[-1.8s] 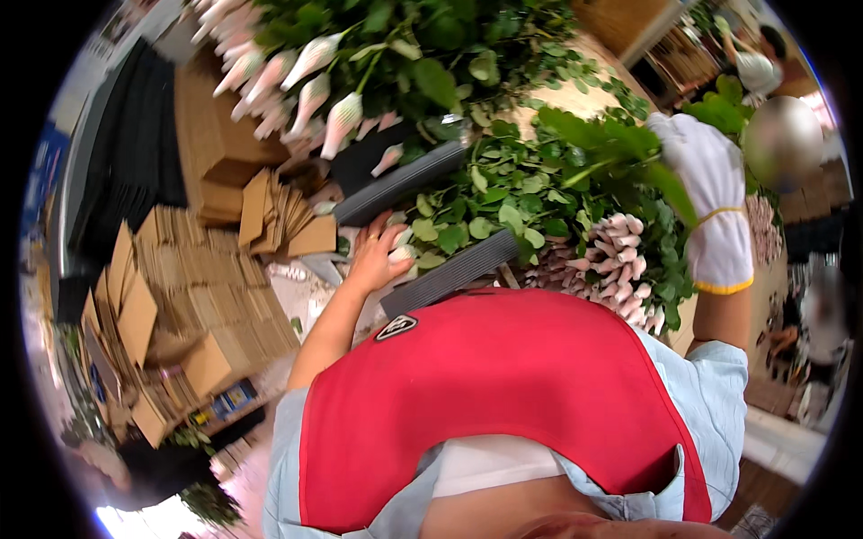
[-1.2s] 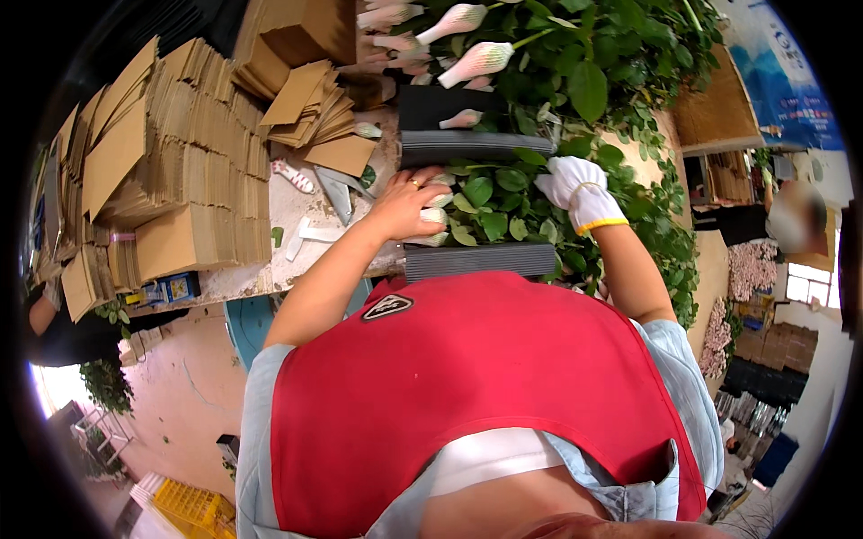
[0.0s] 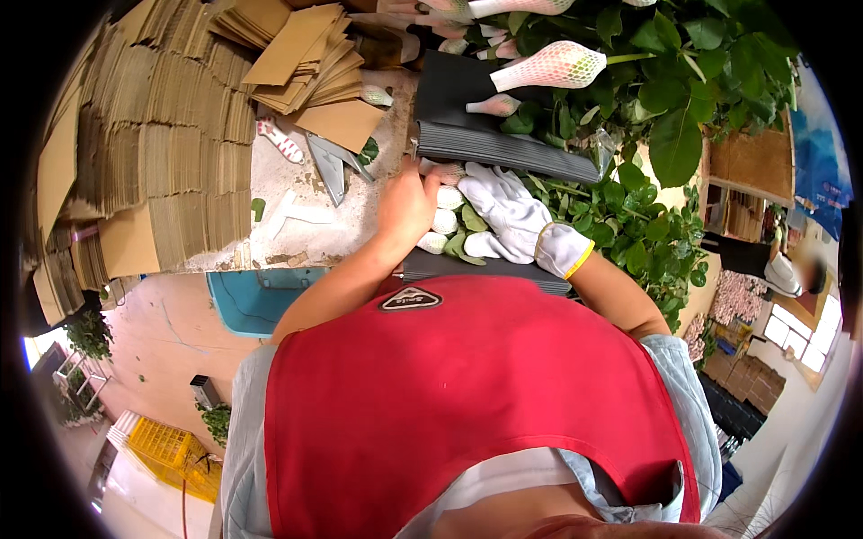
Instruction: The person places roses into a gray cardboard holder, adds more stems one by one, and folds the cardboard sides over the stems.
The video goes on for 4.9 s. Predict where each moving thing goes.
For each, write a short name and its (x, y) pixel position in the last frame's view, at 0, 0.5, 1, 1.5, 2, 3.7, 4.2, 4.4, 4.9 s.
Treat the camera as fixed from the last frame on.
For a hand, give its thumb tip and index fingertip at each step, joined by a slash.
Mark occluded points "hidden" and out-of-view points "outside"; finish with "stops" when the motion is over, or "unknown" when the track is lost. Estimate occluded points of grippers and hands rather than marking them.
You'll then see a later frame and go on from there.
bunch of white net sleeves: (442, 199) (382, 177) (300, 226) (300, 226) (300, 226) hidden hidden hidden hidden
left hand: (432, 169)/(418, 171) (347, 150)/(349, 153) (397, 238)/(397, 231) (421, 253)/(440, 210) (426, 244)/(446, 217) (439, 198)/(452, 189) (398, 187)/(456, 153) (403, 191)/(459, 153) (457, 208)/(460, 160)
right hand: (483, 238)/(464, 184) (470, 242)/(460, 188) (473, 238)/(462, 181) (498, 228)/(496, 200) (476, 218)/(477, 206) (747, 58)/(741, 38) unknown

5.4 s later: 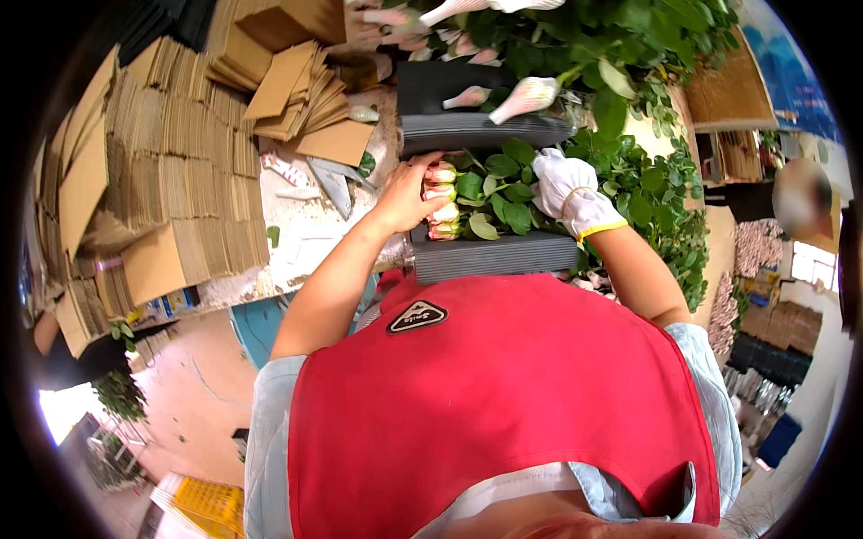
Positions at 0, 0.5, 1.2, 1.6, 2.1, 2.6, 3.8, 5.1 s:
pink rose with leafy stem: hidden (537, 167) (621, 177) (718, 245) (789, 392) (663, 418) hidden hidden
left hand: (442, 200)/(436, 151) (433, 200)/(432, 162) (429, 198)/(442, 187) (413, 195)/(428, 183) (406, 209)/(424, 177) (402, 202)/(417, 171) (431, 215)/(436, 180) (425, 219)/(432, 183)
right hand: (543, 185)/(540, 166) (575, 179)/(569, 148) (620, 176)/(631, 145) (747, 234)/(717, 211) (790, 350)/(785, 329) (685, 409)/(680, 408) unknown

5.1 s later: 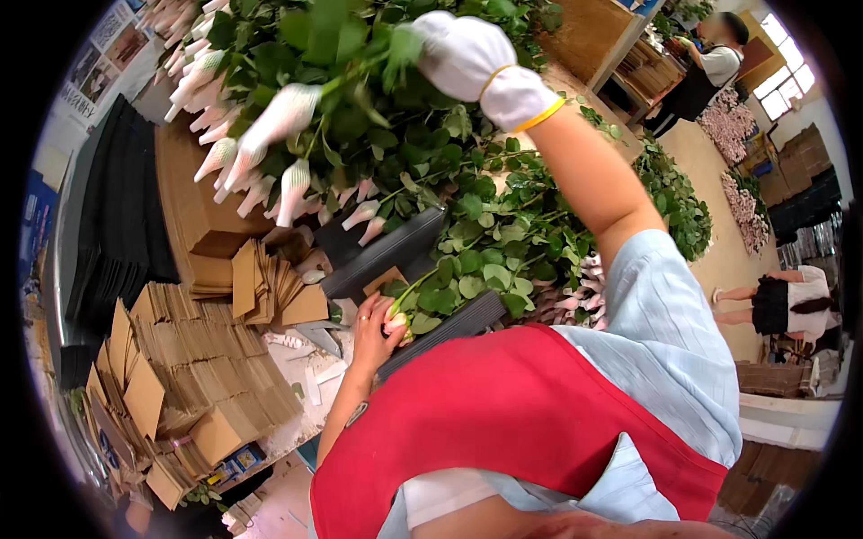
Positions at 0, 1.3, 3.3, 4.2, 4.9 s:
pair of pink roses: (344, 81) (662, 52) (357, 228) (622, 105) (415, 290)
left hand: (401, 329)/(390, 300) (282, 269)/(270, 258) (287, 377)/(266, 338) (412, 324)/(401, 299) (411, 325)/(402, 308)
right hand: (421, 50)/(409, 33) (638, 14)/outside (377, 199)/(330, 190) (532, 172)/(508, 150) (440, 276)/(396, 277)

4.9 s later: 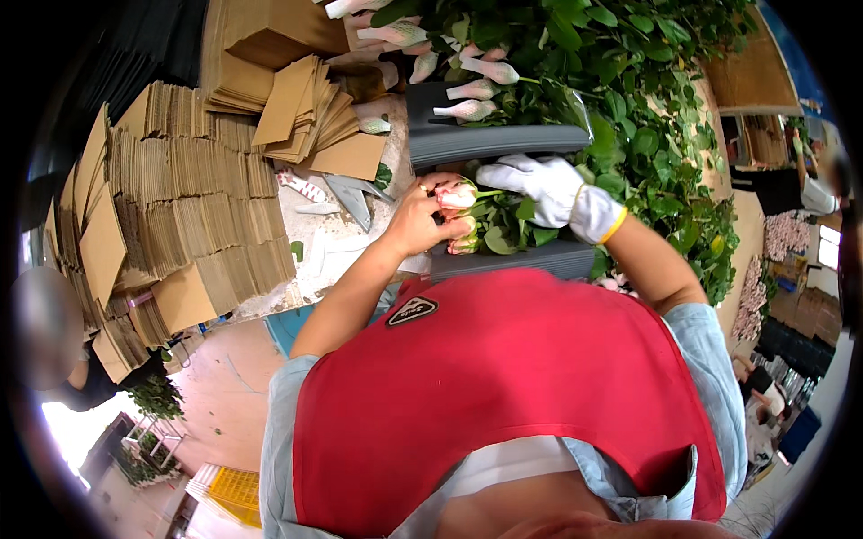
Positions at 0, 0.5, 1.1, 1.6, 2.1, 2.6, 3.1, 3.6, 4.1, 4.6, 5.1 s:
gray corrugated cardboard wrap: (499, 168) (499, 168) (499, 168) (499, 154) (510, 98) (549, 256) (505, 198) (502, 170) (500, 195) (505, 185) (488, 162)
small brown cardboard piece: hidden hidden hidden hidden hidden hidden hidden hidden (426, 202) (466, 206) (467, 206)
left hand: (463, 229)/(462, 205) (459, 217)/(457, 189) (463, 217)/(460, 183) (451, 244)/(449, 214) (458, 237)/(453, 200) (450, 227)/(445, 202) (432, 266)/(447, 244) (450, 266)/(454, 240) (445, 260)/(453, 246) (430, 284)/(446, 257) (449, 243)/(473, 178)
right hand: (526, 195)/(484, 173) (502, 173)/(482, 164) (491, 175)/(480, 160) (587, 103)/(575, 74) (694, 67)/(643, 29) (612, 176)/(583, 155) (486, 237)/(451, 206) (419, 244)/(401, 208) (483, 185)/(473, 140) (471, 214)/(478, 219) (487, 228)/(499, 213)

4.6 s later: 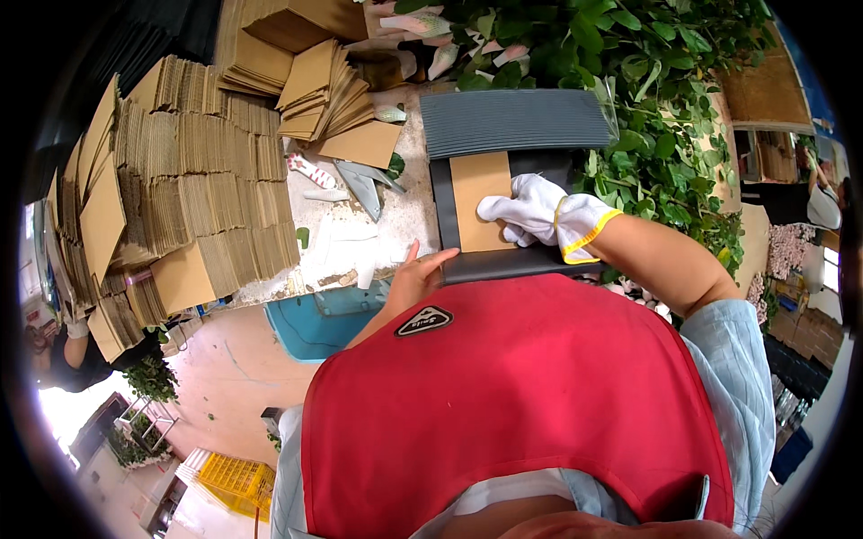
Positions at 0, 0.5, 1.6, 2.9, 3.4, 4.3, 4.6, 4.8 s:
gray corrugated cardboard wrap: (519, 182) (506, 156) stops
small brown cardboard piece: (481, 199) (481, 201) (485, 198) (478, 172) stops
pair of roses with netted buds: hidden hidden outside (578, 191) (543, 214) (523, 215) (520, 223) (520, 223)
left hand: (437, 278)/(455, 252) (458, 238)/(487, 174) (459, 221)/(466, 213) (445, 230)/(455, 212) (438, 239)/(458, 226) (455, 243)/(472, 224) (455, 237)/(469, 212) (461, 225)/(463, 208)
right hand: (484, 209)/(490, 215) (498, 225)/(511, 211) (725, 42)/(721, 37) (680, 187)/(678, 182) (601, 223)/(606, 224) (595, 187)/(594, 178) (549, 191)/(551, 187) (580, 196)/(580, 185)

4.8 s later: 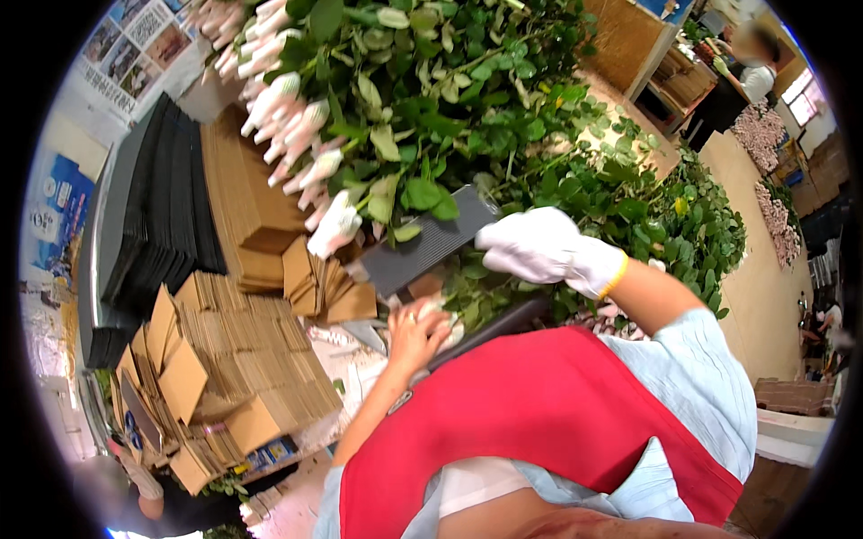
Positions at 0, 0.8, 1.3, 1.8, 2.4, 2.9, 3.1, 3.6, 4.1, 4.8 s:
rose with netted bud: hidden (347, 257) (473, 262) (456, 272) stops
rose with netted bud: hidden hidden (353, 132) (358, 115) (376, 47) (452, 106) (517, 183) (512, 233) (540, 135) (488, 284)
left hand: (448, 332)/(444, 319) (440, 330)/(425, 303) (446, 329)/(434, 298) (434, 311)/(443, 292) (438, 308)/(438, 291) (438, 307)/(440, 289) (439, 308)/(441, 290) (438, 310)/(440, 293) (441, 307)/(425, 278) (452, 311)/(432, 285)
right hand: (503, 264)/(498, 256) (485, 123)/(485, 120) (547, 223)/(537, 215) (400, 83)/(383, 81) outside (499, 11)/outside (502, 55)/(478, 34) (547, 214)/(536, 206) (526, 149)/(520, 128) (482, 297)/(458, 281)

